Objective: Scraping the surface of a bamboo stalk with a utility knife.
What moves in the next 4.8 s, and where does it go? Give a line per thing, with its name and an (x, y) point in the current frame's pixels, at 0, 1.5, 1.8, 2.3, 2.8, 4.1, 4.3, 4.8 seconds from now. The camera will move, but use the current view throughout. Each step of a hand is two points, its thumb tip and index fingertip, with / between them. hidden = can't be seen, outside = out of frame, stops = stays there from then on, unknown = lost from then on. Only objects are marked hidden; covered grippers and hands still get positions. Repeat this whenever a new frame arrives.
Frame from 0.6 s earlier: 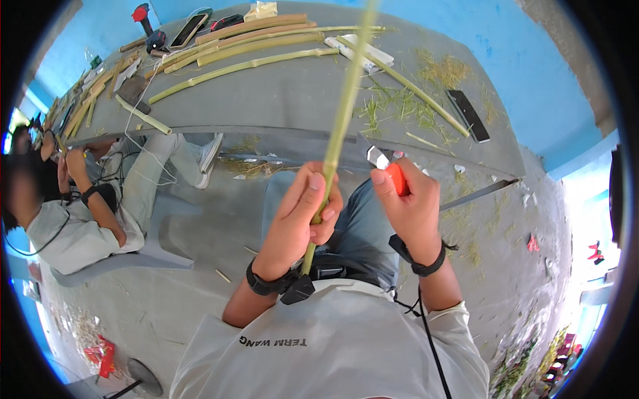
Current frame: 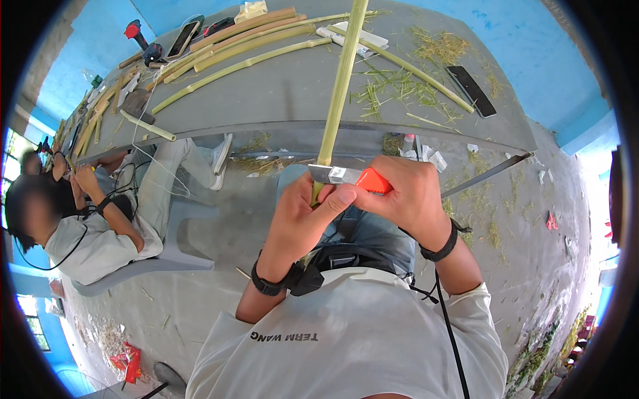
green bamboo stalk: (330, 135) (280, 164) (290, 172) (324, 190) (357, 161) (338, 161) (334, 166) (332, 165)
orange utility knife: (367, 180) (424, 215) (445, 194) (466, 170) (395, 187) (382, 176) (403, 145) (438, 139)
left hand: (350, 190)/(333, 202) (251, 170)/(274, 135) (265, 180)/(288, 158) (319, 232)/(328, 217) (351, 187)/(346, 188) (361, 190)/(329, 201) (349, 182)/(324, 200) (331, 182)/(322, 201)
right hand: (347, 191)/(380, 183) (405, 221)/(392, 229) (428, 191)/(407, 209) (442, 167)/(429, 174) (371, 201)/(400, 191) (362, 190)/(391, 181) (374, 156)/(407, 158) (412, 135)/(435, 147)

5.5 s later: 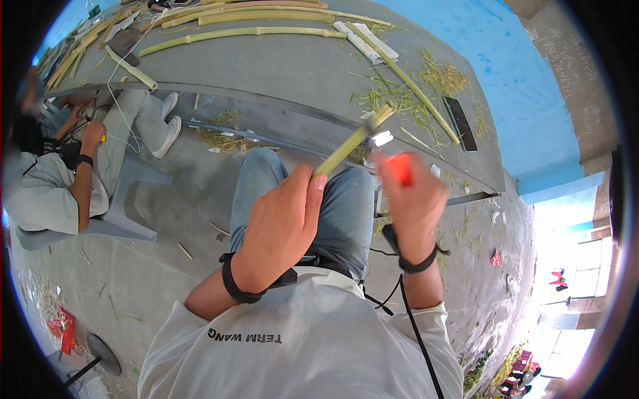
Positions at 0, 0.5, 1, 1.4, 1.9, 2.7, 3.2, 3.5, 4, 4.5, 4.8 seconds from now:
green bamboo stalk: (329, 165) (328, 168) (344, 170) (325, 147) (331, 123) (353, 98) (318, 134) (306, 136) (315, 130) stops
orange utility knife: (396, 165) (439, 161) (407, 150) (400, 103) (390, 104) (392, 105) (383, 112) (383, 111) (389, 105) (380, 110) (389, 107)
left hand: (322, 180)/(307, 193) (317, 182)/(311, 191) (339, 181)/(334, 176) (369, 92)/(371, 106) (360, 70)/(362, 97) (382, 104)/(352, 111) (382, 103)/(361, 110) (378, 105)/(353, 110) (376, 94)/(352, 106) (374, 100)/(351, 109) (379, 95)/(353, 111)
right hand: (370, 164)/(396, 174) (420, 152)/(425, 166) (384, 145)/(374, 147) (389, 94)/(394, 110) (376, 96)/(389, 114) (368, 100)/(391, 118) (364, 107)/(386, 124) (363, 107)/(385, 122) (374, 95)/(391, 119) (365, 107)/(385, 119) (372, 100)/(388, 119)

